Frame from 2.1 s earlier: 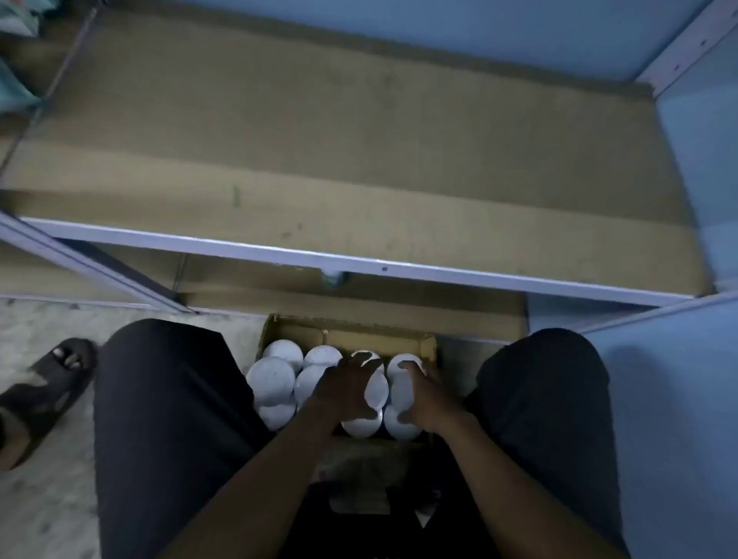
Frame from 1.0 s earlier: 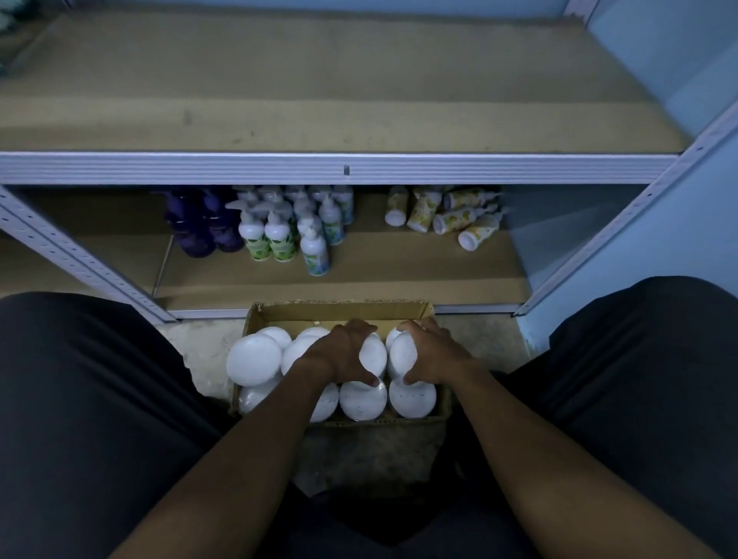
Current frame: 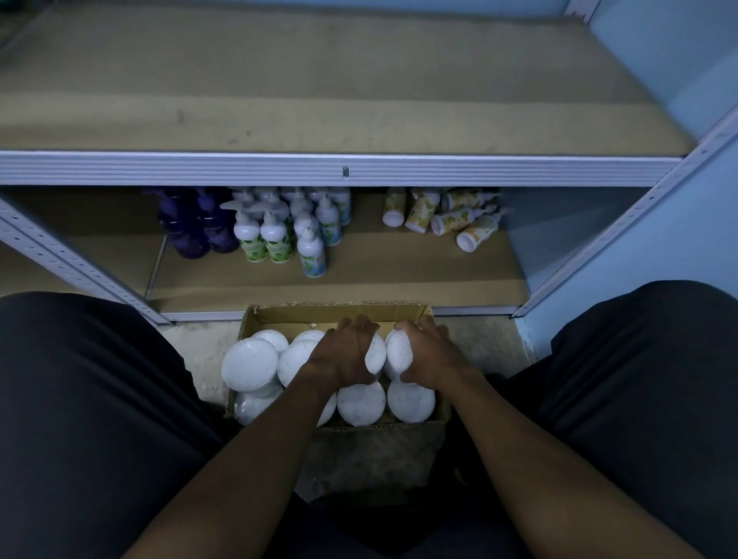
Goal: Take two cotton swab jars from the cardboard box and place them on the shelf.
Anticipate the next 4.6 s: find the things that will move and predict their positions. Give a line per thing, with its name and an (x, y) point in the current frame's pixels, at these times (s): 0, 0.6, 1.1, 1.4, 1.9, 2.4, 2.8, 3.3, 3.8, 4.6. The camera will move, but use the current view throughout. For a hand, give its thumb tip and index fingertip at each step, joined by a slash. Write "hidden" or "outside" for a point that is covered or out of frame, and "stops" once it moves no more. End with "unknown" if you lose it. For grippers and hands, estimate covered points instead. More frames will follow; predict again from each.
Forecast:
white cotton swab jar: (369, 355) (370, 317) (408, 187) (453, 77) (461, 87) (461, 93) (462, 98) (480, 75) (503, 40) (514, 5)
white cotton swab jar: (402, 354) (425, 319) (507, 198) (581, 70) (558, 84) (547, 102) (541, 107) (552, 82) (565, 42) (568, 8)
left hand: (377, 377)/(375, 326) (386, 334)/(378, 293) (440, 197)/(441, 101) (510, 65)/outside (509, 74)/(500, 7) (506, 83)/(503, 21) (477, 91)/(495, 46) (496, 64)/(512, 24) (516, 30)/outside outside
right hand: (402, 379)/(398, 328) (418, 336)/(412, 271) (491, 206)/(489, 130) (564, 60)/outside (546, 65)/(554, 19) (523, 97)/(540, 46) (547, 93)/(536, 53) (562, 70)/(544, 39) (571, 37)/(564, 3) (570, 2)/outside

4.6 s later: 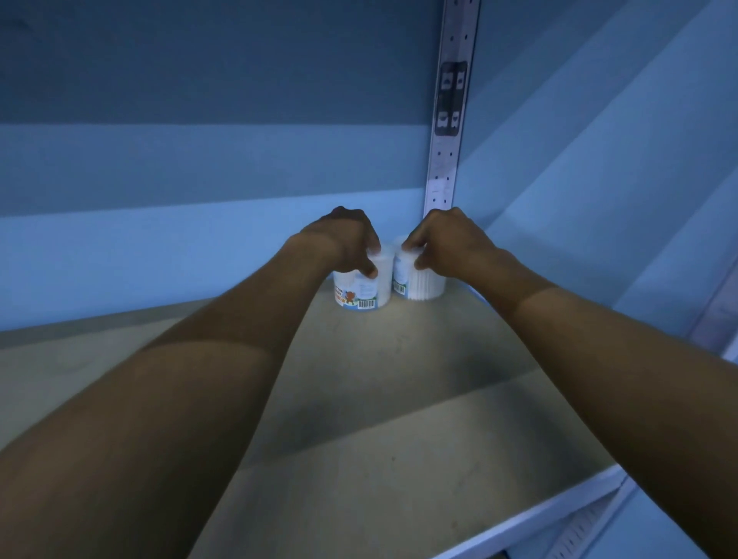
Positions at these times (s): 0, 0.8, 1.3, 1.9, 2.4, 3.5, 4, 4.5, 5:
white cotton swab jar: (363, 280) (366, 265) stops
white cotton swab jar: (417, 273) (415, 259) (415, 260) (417, 253) stops
left hand: (376, 271)/(375, 244) (377, 256)/(376, 233) (381, 268)/(373, 227) (380, 314)/(369, 255) outside/(348, 409) outside outside outside outside
right hand: (417, 267)/(405, 245) (415, 251)/(405, 231) (413, 261)/(405, 227) (424, 311)/(413, 251) (443, 523)/(415, 384) outside outside outside outside

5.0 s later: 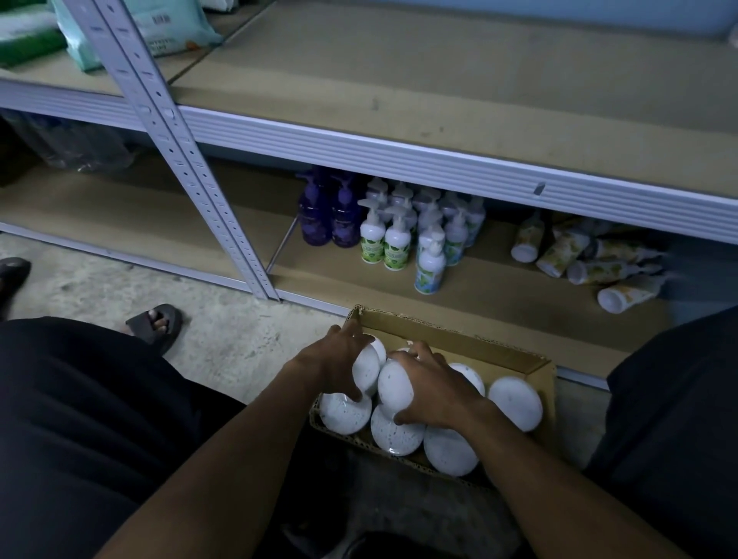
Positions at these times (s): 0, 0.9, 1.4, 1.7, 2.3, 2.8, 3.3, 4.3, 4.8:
white cotton swab jar: (363, 368) (374, 312) (460, 213) (546, 138) (666, 83) (657, 96) (661, 96) (643, 82) (642, 57)
white cotton swab jar: (398, 386) (438, 329) (590, 254) (715, 179) outside outside outside outside outside
left hand: (360, 399)/(370, 336) (384, 336)/(400, 267) (506, 237)/(514, 138) (611, 141)/(622, 37) outside outside/(734, 22) (715, 99)/(732, 29) (677, 71)/(696, 31) (675, 46)/(691, 12)
right hand: (395, 420)/(389, 353) (426, 353)/(426, 277) (575, 268)/(576, 168) (704, 187)/(712, 75) outside outside outside outside outside

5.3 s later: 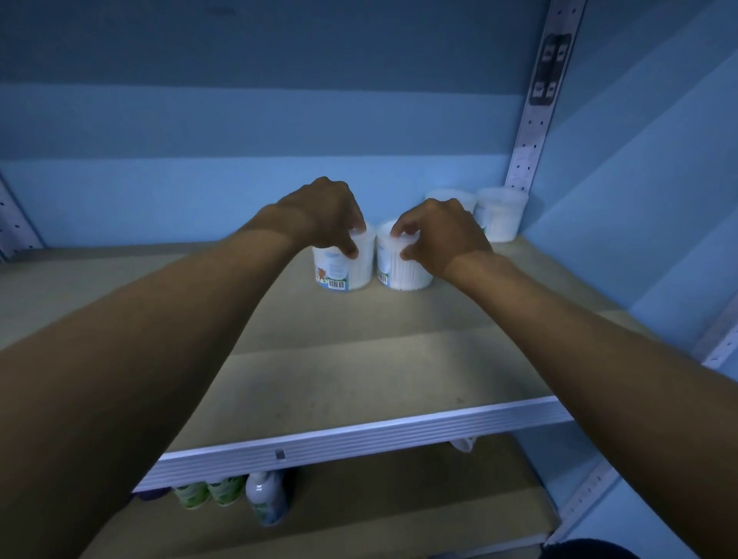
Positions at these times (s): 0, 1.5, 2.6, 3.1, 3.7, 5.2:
white cotton swab jar: (344, 259) (353, 228) (353, 219) stops
white cotton swab jar: (402, 257) (397, 224) (402, 216) stops
left hand: (356, 252)/(357, 226) (371, 223)/(365, 188) (334, 387)/(330, 302) outside/(341, 496) outside/(344, 558) outside
right hand: (407, 249)/(395, 230) (395, 224)/(391, 196) (362, 358)/(358, 293) outside/(384, 483) outside outside

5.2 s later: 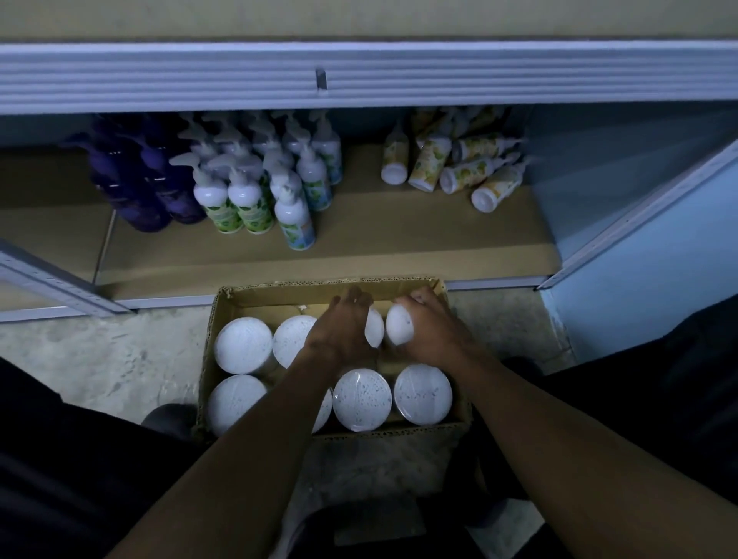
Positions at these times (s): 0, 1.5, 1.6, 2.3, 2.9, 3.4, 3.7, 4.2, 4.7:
white cotton swab jar: (368, 327) hidden hidden outside outside outside outside outside outside
white cotton swab jar: (402, 325) hidden hidden outside outside outside outside outside outside
left hand: (383, 349)/(370, 299) outside outside outside outside outside outside outside outside
right hand: (394, 347)/(395, 300) outside outside outside outside outside outside outside outside

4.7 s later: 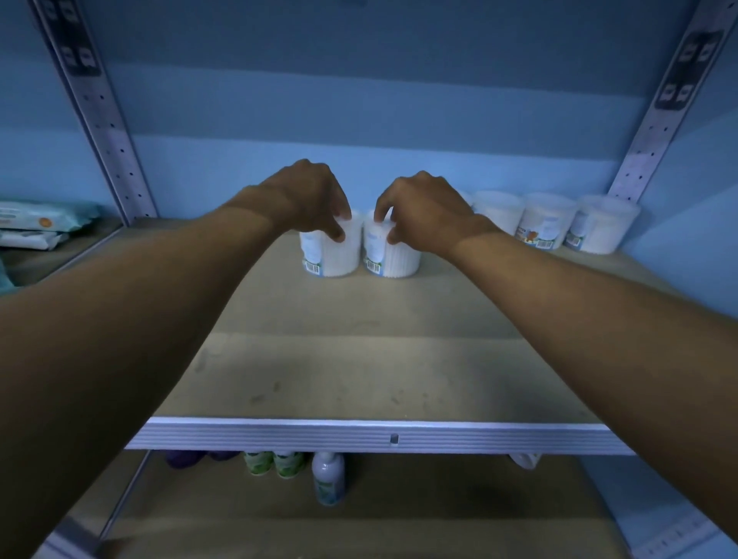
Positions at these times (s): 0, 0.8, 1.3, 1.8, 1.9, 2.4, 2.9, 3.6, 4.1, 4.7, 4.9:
white cotton swab jar: (331, 246) (337, 222) (339, 221) (341, 218) (341, 218) (341, 218) (341, 218) (341, 218) hidden hidden hidden
white cotton swab jar: (391, 247) (388, 224) (388, 222) (392, 218) (392, 218) (392, 218) (392, 218) (392, 218) hidden hidden hidden
left hand: (344, 235)/(345, 214) (349, 209)/(351, 192) (350, 207)/(351, 188) (359, 217)/(361, 184) (361, 222)/(363, 186) (359, 258)/(361, 212) (329, 442)/(337, 373) outside/(282, 543) outside outside outside
right hand: (393, 238)/(379, 218) (389, 214)/(379, 197) (390, 207)/(380, 189) (399, 223)/(393, 192) (404, 230)/(397, 196) (394, 270)/(390, 224) (371, 449)/(368, 380) outside outside outside outside

